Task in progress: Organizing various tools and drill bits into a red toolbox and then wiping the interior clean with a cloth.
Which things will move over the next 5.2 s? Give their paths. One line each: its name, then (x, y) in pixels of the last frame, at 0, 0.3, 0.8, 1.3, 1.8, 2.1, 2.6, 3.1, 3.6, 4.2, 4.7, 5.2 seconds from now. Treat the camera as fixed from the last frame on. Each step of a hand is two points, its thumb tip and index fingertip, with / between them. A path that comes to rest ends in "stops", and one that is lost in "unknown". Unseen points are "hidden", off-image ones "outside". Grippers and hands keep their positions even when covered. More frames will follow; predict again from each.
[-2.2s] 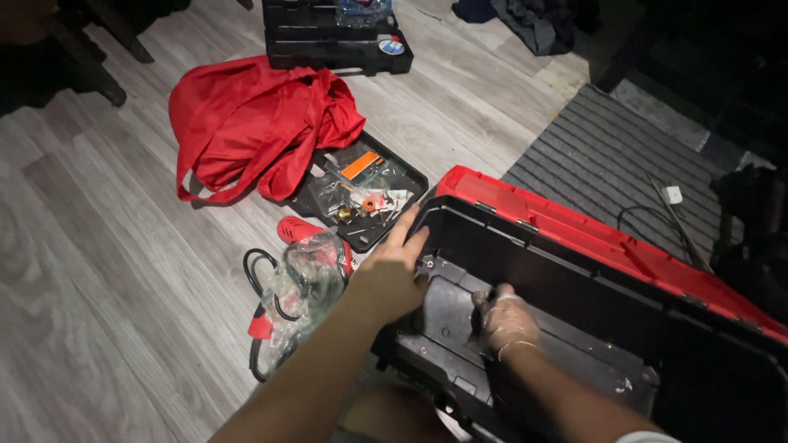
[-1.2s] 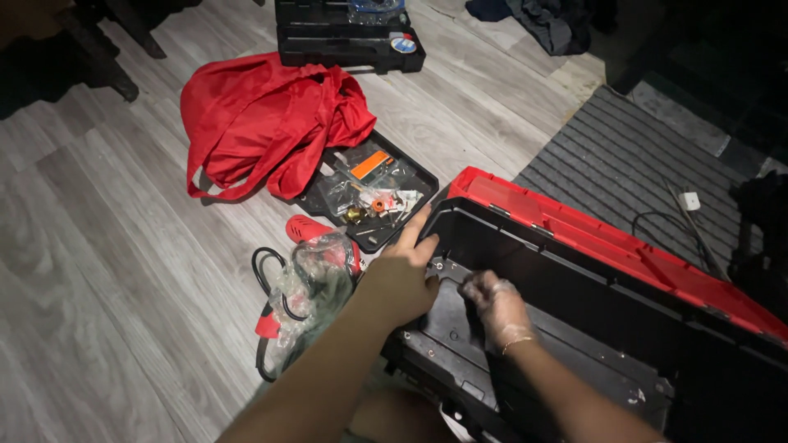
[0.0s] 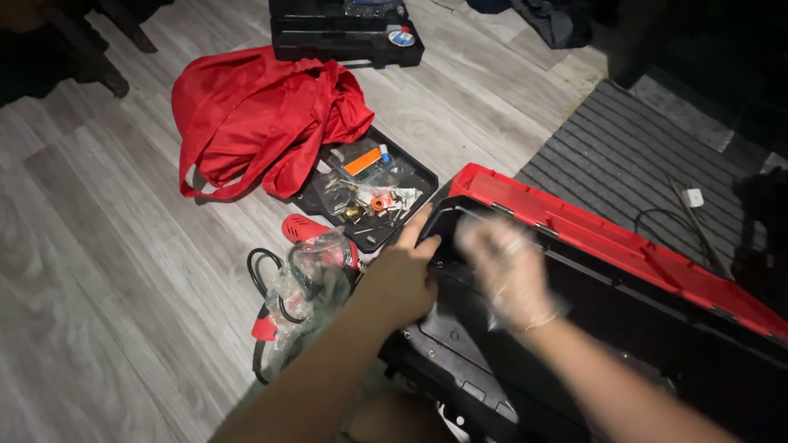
black toolbox with red lid: (582, 330) (572, 325) (566, 325) (565, 326) (562, 322) (567, 325) (583, 353) (560, 318) (558, 315) (574, 340) (557, 320) (574, 330)
right hand: (475, 231)/(470, 231) (438, 267)/(442, 263) (446, 276)/(450, 274) (436, 274)/(446, 267) (433, 275)/(443, 273) (447, 277)/(448, 278) (421, 135)/(422, 128) (440, 269)/(441, 258) (443, 268)/(447, 267) (466, 262)/(468, 266) (414, 319)/(415, 314) (438, 311)/(432, 303)

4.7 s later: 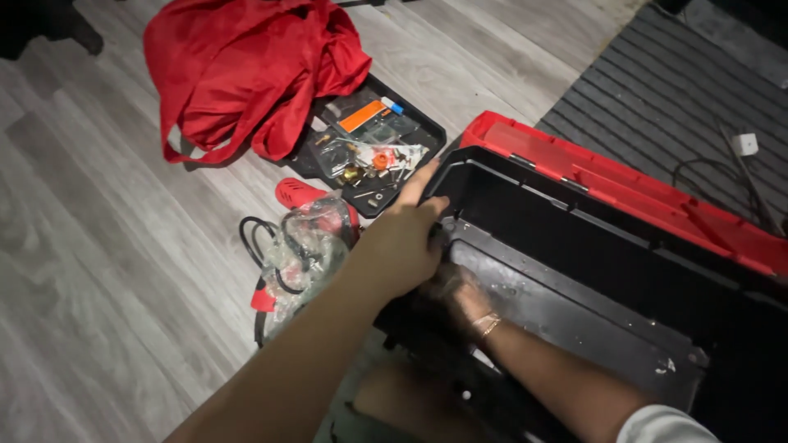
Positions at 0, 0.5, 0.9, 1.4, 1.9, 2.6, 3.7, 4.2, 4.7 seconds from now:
black toolbox with red lid: (587, 287) (606, 297) (615, 338) (623, 341) (614, 338) (593, 326) (602, 331) (608, 335) (624, 349)
small clear plastic scrap: (611, 430) (611, 430) (611, 430) (611, 430) outside outside hidden hidden hidden
left hand: (440, 236)/(449, 203) (438, 241)/(452, 204) (440, 252)/(451, 215) (438, 254)/(447, 213) (434, 253)/(445, 214) (429, 250)/(441, 212) (435, 254)/(444, 216) (437, 258)/(447, 221) (530, 370)/(526, 300)
right hand: (424, 284)/(425, 278) (451, 276)/(443, 267) (450, 115)/(442, 83) (617, 414)/(596, 406) outside/(614, 437) outside (654, 442)/(612, 421) (711, 374)/(702, 377) (711, 402)/(699, 389)

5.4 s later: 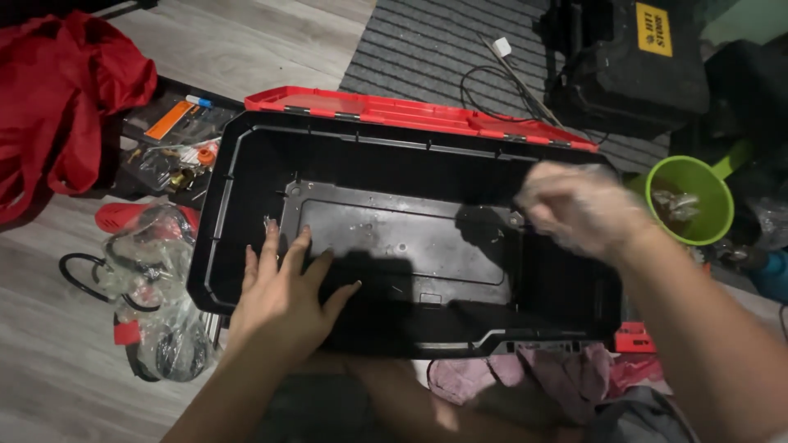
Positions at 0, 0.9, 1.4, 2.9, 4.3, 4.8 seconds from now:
left hand: (353, 291)/(328, 248) (346, 288)/(327, 249) (343, 287)/(327, 244) (343, 288)/(323, 255) (340, 283)/(324, 253) (338, 275)/(320, 249)
right hand: (538, 190)/(538, 195) (512, 287)/(506, 288) (511, 301)/(515, 303) (529, 235)/(523, 236) (482, 307)/(477, 296) (488, 263)/(490, 256)

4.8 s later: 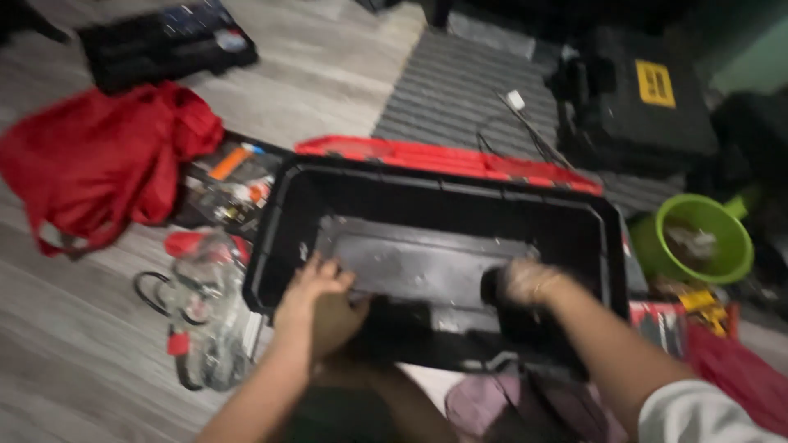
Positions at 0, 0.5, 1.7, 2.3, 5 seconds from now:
pink cloth: (527, 407) (527, 407) (527, 407) hidden (674, 166)
left hand: (367, 297)/(351, 274) (366, 302)/(350, 278) (367, 297)/(346, 275) (363, 283)/(346, 267) (299, 232)/(255, 189)
right hand: (510, 294)/(512, 287) (486, 324)/(497, 306) (645, 235)/(648, 236) (241, 147)/(242, 115) outside

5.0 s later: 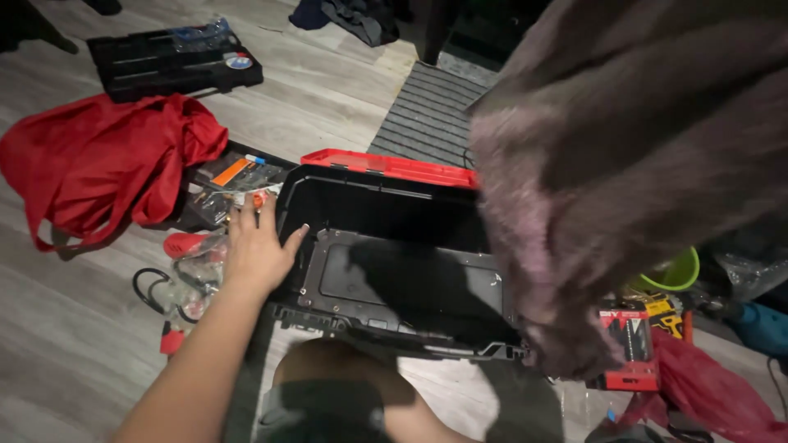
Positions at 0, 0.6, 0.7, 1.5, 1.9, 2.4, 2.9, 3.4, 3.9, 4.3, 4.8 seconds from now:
black toolbox with red lid: (425, 256) (427, 246) (422, 236) (416, 234) (413, 231) (412, 227) (412, 232) (417, 230) (419, 237) stops
pink cloth: (603, 172) (415, 278) (409, 282) (400, 277) (409, 267) (395, 266) (414, 240) (466, 269) (422, 260) (490, 282) (426, 270)
left hand: (306, 232)/(269, 192) (291, 217)/(268, 193) (285, 216)/(265, 186) (295, 221)/(273, 190) (300, 223)/(273, 190) (299, 221)/(271, 188) (300, 223)/(271, 188) (287, 216)/(276, 191) (294, 216)/(278, 190) (280, 229)/(276, 192) (281, 230)/(277, 192)
right hand: (691, 97)/(674, 50) (411, 305)/(376, 256) (406, 286)/(376, 265) (334, 295)/(335, 298) (342, 261)/(340, 256) (363, 292)/(353, 279) (340, 223)/(337, 224) (466, 286)/(433, 257) (359, 256)/(346, 243) (470, 306)/(470, 307) (361, 305)/(355, 301)

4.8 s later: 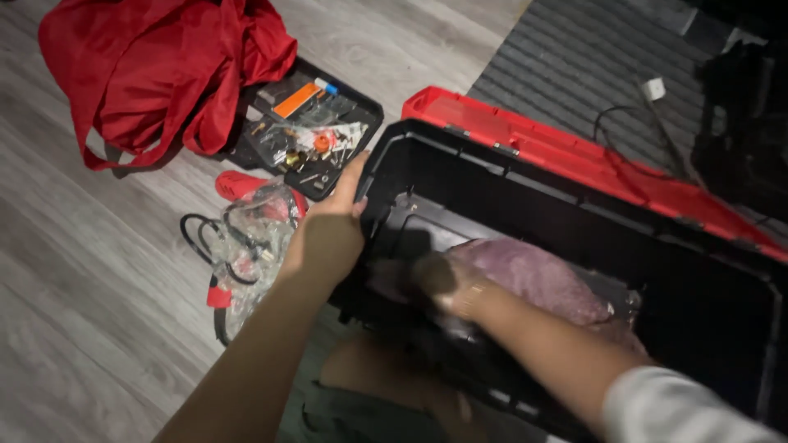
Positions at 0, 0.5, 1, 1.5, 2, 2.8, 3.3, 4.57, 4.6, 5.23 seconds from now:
black toolbox with red lid: (552, 265) (542, 272) (547, 275) (571, 284) (551, 275) (543, 287) (545, 282) (532, 288) (534, 288) (541, 302)
pink cloth: (523, 277) (560, 322) (577, 311) (571, 337) (568, 327) (610, 314) (572, 365) (548, 351) (549, 354) (540, 361)
left hand: (360, 207)/(361, 153) (355, 206)/(355, 156) (360, 206)/(360, 157) (356, 207)/(358, 155) (359, 201)/(357, 153) (354, 200)/(355, 151) (350, 203)/(349, 151) (478, 405)/(467, 390) (479, 403)/(467, 390) (503, 430)/(473, 401)
right hand: (432, 298)/(424, 288) (481, 302)/(483, 286) (537, 358)/(527, 344) (487, 365)/(466, 351) (480, 342)/(450, 331) (579, 345)/(566, 300) (579, 332)/(577, 330) (572, 323)/(572, 324) (570, 326)/(570, 328) (557, 349)/(556, 346)

